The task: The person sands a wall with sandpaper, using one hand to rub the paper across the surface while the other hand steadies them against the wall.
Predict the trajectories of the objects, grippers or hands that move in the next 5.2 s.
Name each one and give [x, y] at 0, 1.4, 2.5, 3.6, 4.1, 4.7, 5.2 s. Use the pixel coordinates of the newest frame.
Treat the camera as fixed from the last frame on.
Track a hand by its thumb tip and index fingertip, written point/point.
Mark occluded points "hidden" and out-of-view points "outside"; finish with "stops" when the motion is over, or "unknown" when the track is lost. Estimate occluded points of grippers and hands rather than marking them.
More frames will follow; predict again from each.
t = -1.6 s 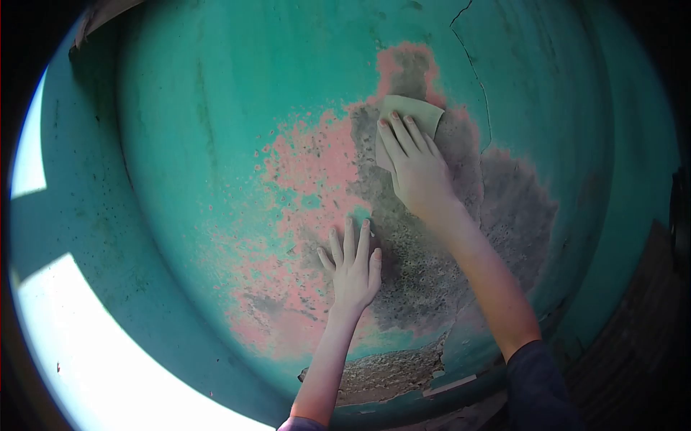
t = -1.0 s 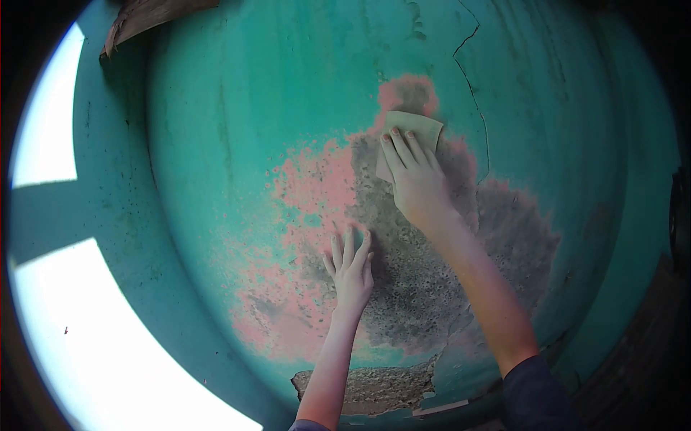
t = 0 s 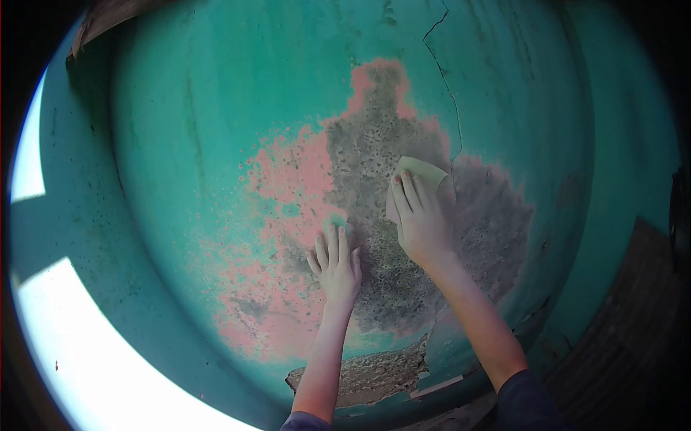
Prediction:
pale green sandpaper sheet: [419, 191] [439, 142] [457, 139] [446, 146] [451, 145] [445, 160] [449, 222]
left hand: [353, 251]/[340, 229] [409, 247]/[394, 221] unknown
right hand: [402, 208]/[398, 173] [432, 164]/[423, 132] [450, 164]/[442, 133] [438, 167]/[433, 136] [440, 162]/[436, 130] [435, 182]/[432, 151] [439, 243]/[439, 211]

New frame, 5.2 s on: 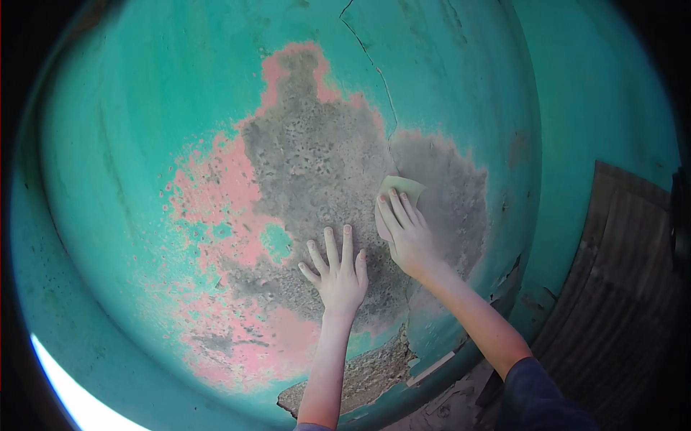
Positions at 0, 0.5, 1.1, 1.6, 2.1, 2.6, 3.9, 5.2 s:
pale green sandpaper sheet: [398, 206] [421, 196] [431, 143] [432, 135] [456, 157] [457, 189] [342, 215] [228, 236]
right hand: [392, 230]/[384, 196] [414, 218]/[411, 186] [426, 170]/[422, 135] [429, 161]/[422, 128] [447, 181]/[449, 148] [448, 214]/[450, 184] [337, 251]/[325, 214] [230, 268]/[209, 235]

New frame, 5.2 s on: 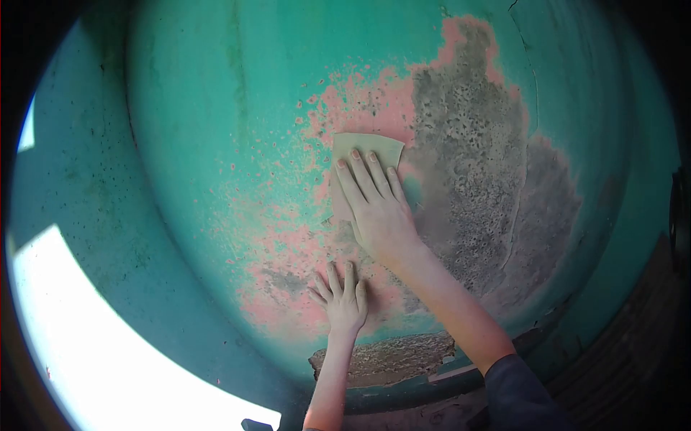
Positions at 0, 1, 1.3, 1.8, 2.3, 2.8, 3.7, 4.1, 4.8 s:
pale green sandpaper sheet: [366, 172] [436, 166] [436, 119] [441, 137] [450, 143] [429, 141] [380, 233] [395, 245] [430, 293]
left hand: [362, 284]/[349, 264] [409, 268]/[389, 238] [434, 246]/[413, 212] [432, 230]/[408, 203] unknown
right hand: [354, 208]/[346, 165] [423, 197]/[417, 154] [431, 156]/[413, 114] [440, 170]/[425, 133] [437, 180]/[433, 135] [416, 172]/[405, 129] [375, 259]/[354, 231] [389, 270]/[369, 242] [427, 307]/[412, 289]

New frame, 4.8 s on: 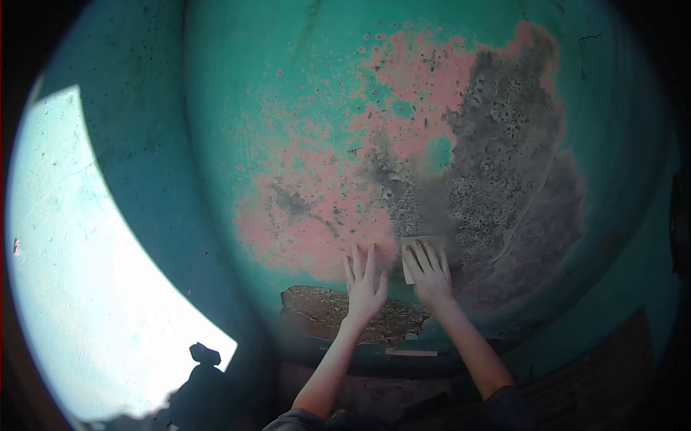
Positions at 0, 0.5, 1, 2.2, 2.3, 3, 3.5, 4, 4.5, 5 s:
pale green sandpaper sheet: [423, 259] [427, 260] [424, 260] [403, 262] [404, 261] [407, 258] [404, 282] [412, 288] [427, 278] [428, 284]
left hand: [383, 275]/[372, 247] [389, 279]/[376, 252] [380, 274]/[368, 247] [360, 261]/[354, 235] [361, 261]/[355, 236] [360, 266]/[353, 236] [361, 266]/[354, 238] [364, 266]/[354, 238] [366, 271]/[357, 241] [395, 277]/[390, 246]
right hand: [416, 272]/[408, 249] [418, 273]/[411, 251] [413, 274]/[408, 250] [387, 275]/[391, 248] [387, 275]/[391, 248] [389, 270]/[401, 244] [384, 289]/[405, 268] [389, 292]/[412, 275] [402, 284]/[424, 266] [409, 288]/[428, 268]

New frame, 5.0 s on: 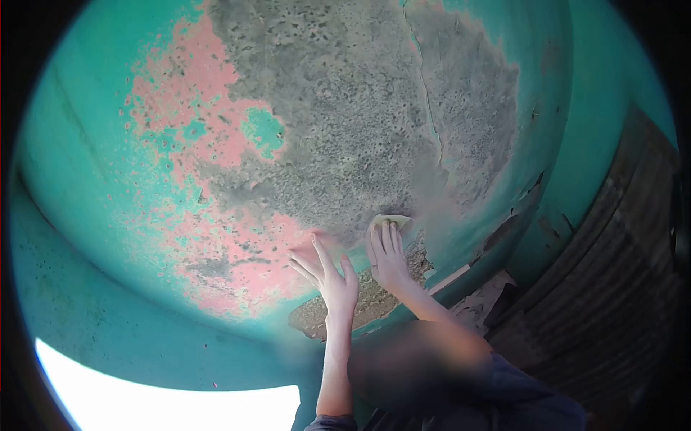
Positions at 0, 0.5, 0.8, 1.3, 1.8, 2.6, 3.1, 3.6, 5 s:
pale green sandpaper sheet: [388, 235] [422, 211] [454, 168] [460, 190] [460, 195] [491, 153] [455, 183] [429, 200] [403, 224]
left hand: [343, 258]/[314, 237] [387, 231]/[366, 205] [419, 202]/[405, 171] [435, 192]/[416, 166] [430, 198]/[406, 170] [415, 217]/[395, 193] [364, 245]/[335, 224] [355, 251]/[325, 234] [355, 252]/[325, 236]
right hand: [374, 252]/[374, 222] [399, 228]/[411, 202] [434, 185]/[450, 159] [445, 205]/[453, 179] [444, 208]/[455, 187] [473, 162]/[485, 146] [431, 199]/[446, 178] [401, 218]/[418, 194] [386, 246]/[392, 219]

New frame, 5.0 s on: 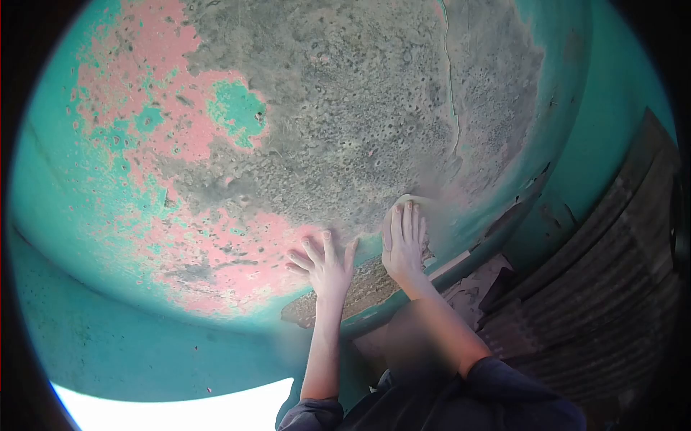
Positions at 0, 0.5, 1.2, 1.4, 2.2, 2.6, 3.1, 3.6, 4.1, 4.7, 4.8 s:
pale green sandpaper sheet: [409, 217] [410, 216] [420, 192] [422, 226] [397, 225] [370, 240] [354, 245] [314, 271] [333, 260] [353, 259] [318, 271]
right hand: [388, 241]/[397, 210] [389, 239]/[399, 209] [402, 219]/[403, 190] [411, 242]/[406, 221] [401, 243]/[378, 229] [384, 255]/[357, 248] [402, 205]/[373, 201] [394, 207]/[370, 205] [393, 207]/[370, 206] [406, 195]/[386, 187] [404, 195]/[383, 187]

